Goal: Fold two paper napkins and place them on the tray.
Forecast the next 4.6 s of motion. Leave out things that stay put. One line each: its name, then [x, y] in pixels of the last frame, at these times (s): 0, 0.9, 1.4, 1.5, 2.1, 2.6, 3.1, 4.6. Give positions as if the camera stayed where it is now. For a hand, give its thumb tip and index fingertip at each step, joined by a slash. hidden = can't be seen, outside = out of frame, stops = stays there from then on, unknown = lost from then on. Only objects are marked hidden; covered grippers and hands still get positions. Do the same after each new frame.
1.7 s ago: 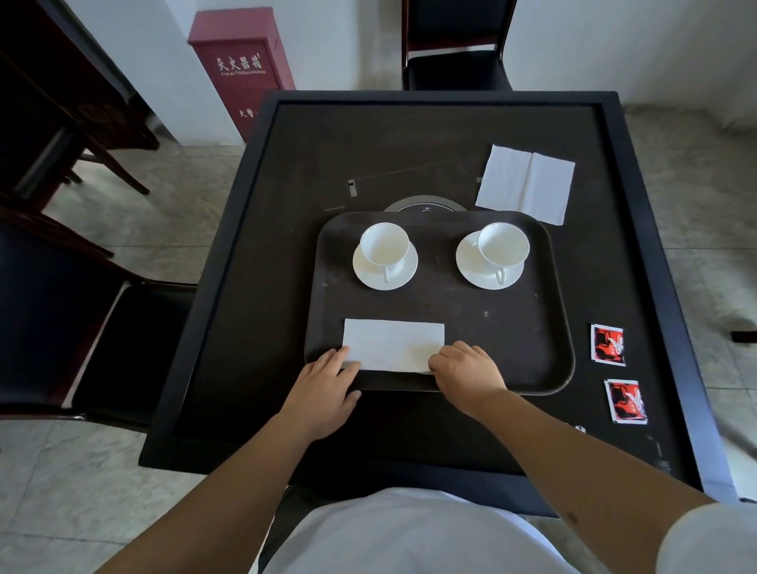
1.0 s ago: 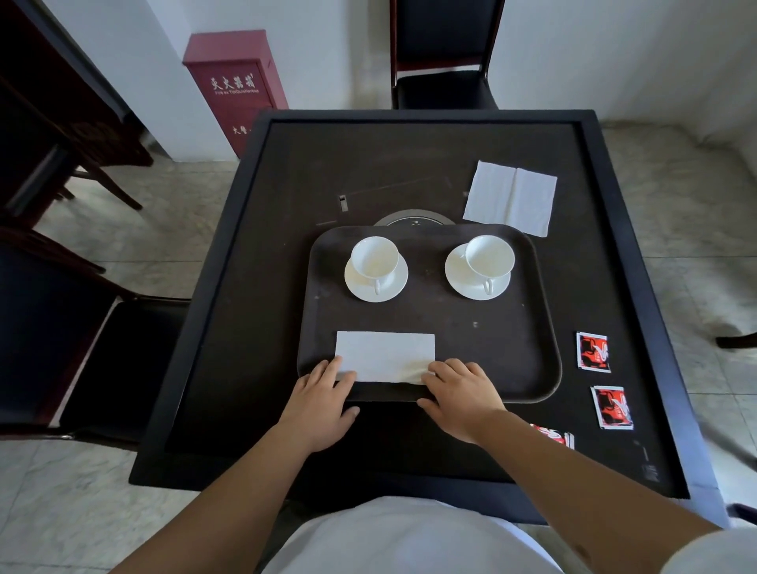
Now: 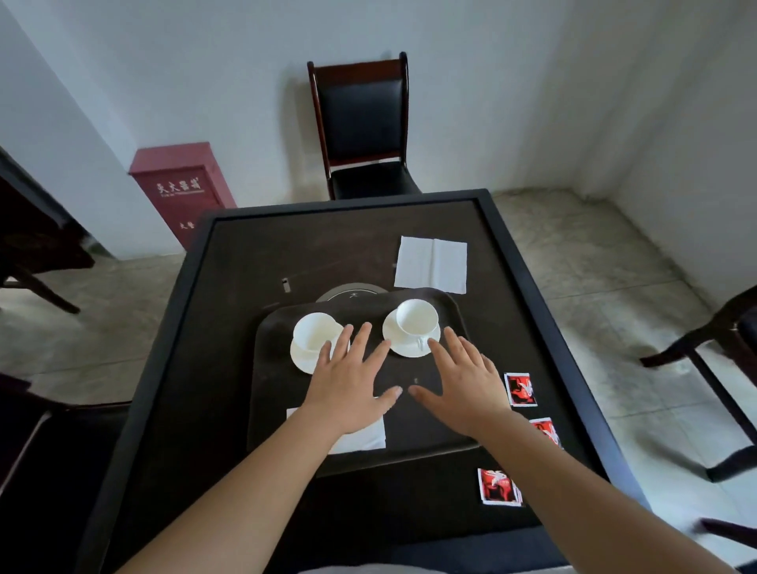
left hand: [397, 383]/[386, 335] [414, 278]/[413, 261] [410, 271]/[418, 260] [409, 270]/[415, 257] [410, 269]/[411, 260] [411, 272]/[414, 262] [411, 273]/[414, 260] [405, 250]/[397, 254]
right hand: [408, 384]/[431, 335] [433, 284]/[444, 268] [441, 271]/[444, 258] [445, 267]/[448, 253] [450, 261]/[455, 264] [460, 255]/[476, 252] [455, 254]/[455, 251] [443, 266]/[444, 261]

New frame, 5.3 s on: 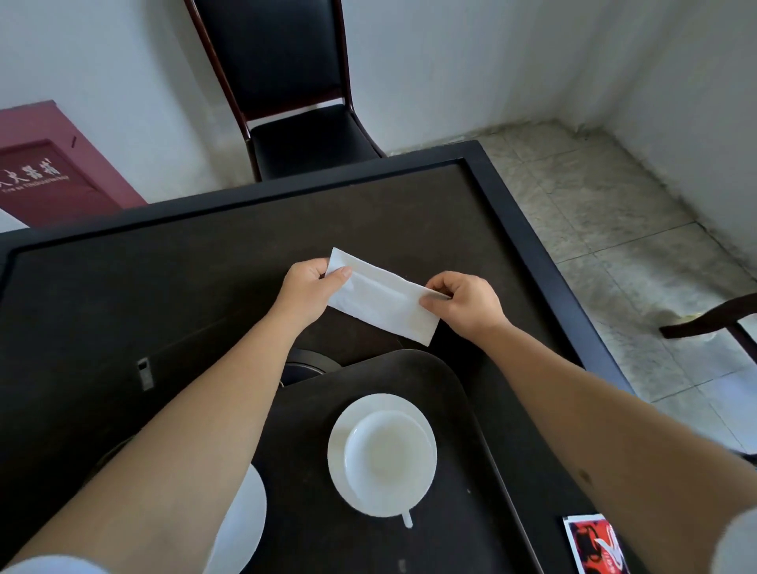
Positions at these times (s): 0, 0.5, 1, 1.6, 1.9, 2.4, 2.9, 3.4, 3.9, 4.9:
white paper napkin: [382, 297] [372, 324] outside outside outside outside stops
left hand: [348, 270]/[355, 274] [293, 306]/[294, 334] outside outside outside outside outside outside outside outside
right hand: [425, 297]/[428, 298] [437, 317]/[452, 325] outside outside outside outside outside outside outside outside

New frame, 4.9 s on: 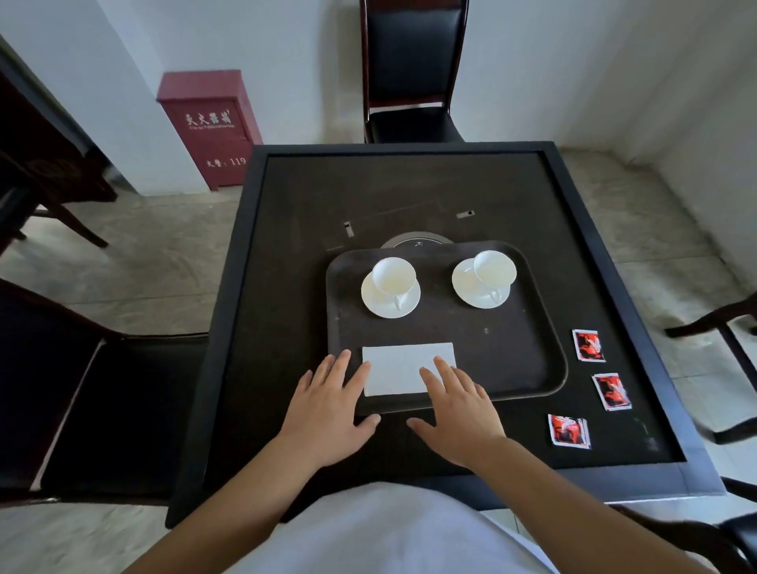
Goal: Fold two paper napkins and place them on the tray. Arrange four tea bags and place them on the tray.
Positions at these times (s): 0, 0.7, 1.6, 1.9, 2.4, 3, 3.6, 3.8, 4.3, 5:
stack of red tea bags: [569, 431] [569, 431] [573, 429] [583, 441] [605, 420] [594, 405] [583, 401] [572, 405] [618, 409] [617, 406]
red tea bag: [612, 391] [612, 391] [612, 391] [612, 391] [612, 391] [612, 391] [609, 391] [612, 384] [628, 407] [622, 406]
left hand: [377, 412]/[366, 357] [469, 430]/[468, 394] [572, 428]/[537, 410] [587, 442]/[588, 431] [604, 421]/[603, 414] [588, 408]/[591, 404] [579, 404]/[576, 397] [571, 405]/[566, 396] [620, 408]/[620, 402] [615, 400]/[616, 396]
right hand: [406, 417]/[420, 364] [521, 439]/[532, 425] [584, 438]/[582, 420] [590, 438]/[586, 433] [615, 413]/[618, 424] [611, 383]/[615, 396] [610, 393]/[612, 378] [615, 376]/[606, 368] [619, 396]/[609, 388] [620, 389]/[617, 392]

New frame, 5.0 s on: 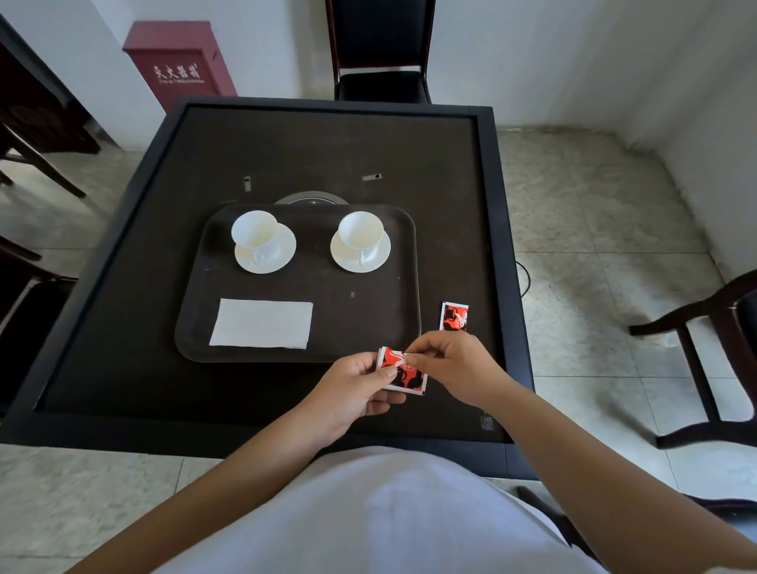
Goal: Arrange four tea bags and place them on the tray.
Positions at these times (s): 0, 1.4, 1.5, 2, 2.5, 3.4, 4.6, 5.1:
stack of red tea bags: [402, 370] [390, 358] [393, 358] [407, 368] [401, 364] [396, 369] [370, 328] [366, 325]
red tea bag: [454, 317] [452, 330] [449, 326] [418, 352] [402, 362] hidden hidden hidden
left hand: [397, 364]/[405, 361] [384, 354]/[386, 349] [387, 353]/[390, 348] [399, 362]/[411, 357] [395, 363]/[403, 355] [391, 369]/[397, 361] [358, 324]/[356, 319] [354, 320]/[351, 320]
right hand: [407, 354]/[404, 356] [457, 325]/[463, 329] [453, 321]/[460, 324] [419, 342]/[420, 339] [409, 355]/[407, 344] [408, 360]/[397, 341] [379, 322]/[382, 320] [378, 320]/[379, 321]

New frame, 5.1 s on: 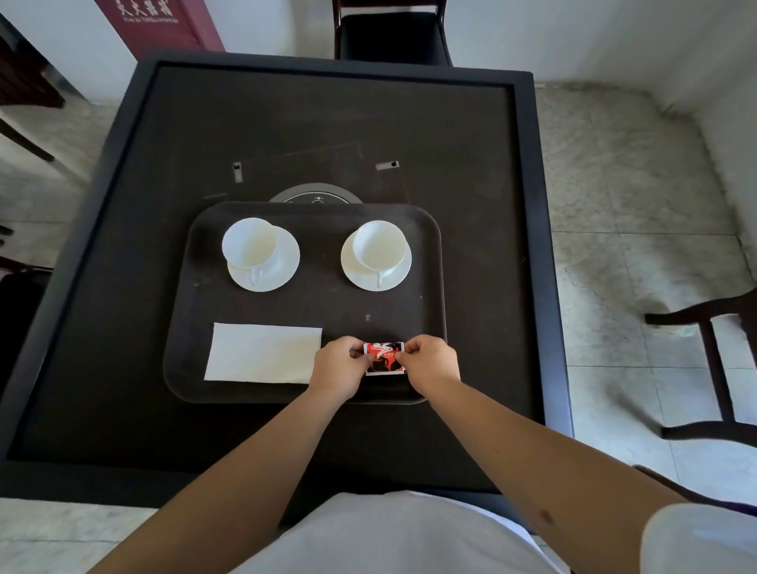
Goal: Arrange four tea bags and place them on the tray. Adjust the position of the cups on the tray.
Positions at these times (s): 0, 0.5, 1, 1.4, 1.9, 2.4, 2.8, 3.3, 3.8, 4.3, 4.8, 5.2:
white teacup: [251, 244] [251, 244] [251, 244] [251, 244] [251, 244] [251, 244] [251, 244] [252, 245] [255, 249] [256, 251] stops
left hand: [371, 351]/[367, 350] [370, 352]/[363, 346] [364, 366]/[340, 317] [368, 415]/[338, 339] [257, 393]/[246, 339] [169, 335]/[179, 291] [206, 278]/[208, 244] [242, 269]/[238, 245] [230, 248]/[234, 236] [240, 256]/[228, 238] [230, 251]/[231, 239] [228, 248]/[231, 236]
right hand: [398, 351]/[400, 354] [399, 353]/[404, 363] [395, 373]/[417, 315] [382, 415]/[422, 329] [302, 389]/[320, 339] [197, 328]/[225, 303] [234, 272]/[255, 253] [268, 254]/[269, 215] [264, 255]/[282, 240] [282, 250]/[278, 230] [279, 254]/[285, 248] [281, 254]/[285, 249]

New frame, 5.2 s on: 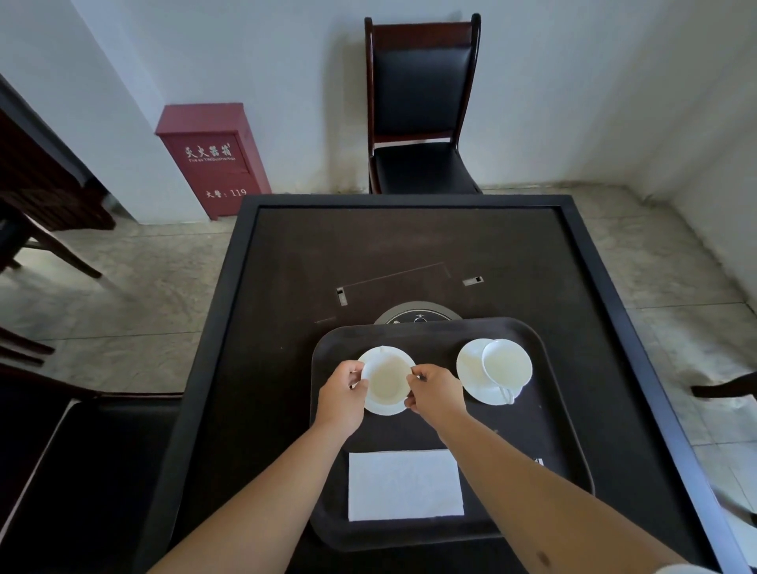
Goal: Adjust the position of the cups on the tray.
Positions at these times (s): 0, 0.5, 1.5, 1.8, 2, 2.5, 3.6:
left hand: [365, 376]/[362, 363] [376, 431]/[347, 381] [470, 516]/[450, 452] [522, 468]/[496, 423] [529, 433]/[501, 399] [505, 380]/[467, 349] [490, 372]/[465, 351]
right hand: [412, 377]/[410, 371] [400, 445]/[419, 391] [495, 522]/[506, 459] [533, 469]/[532, 438] [538, 429]/[534, 402] [520, 349]/[502, 331] [529, 371]/[527, 362]

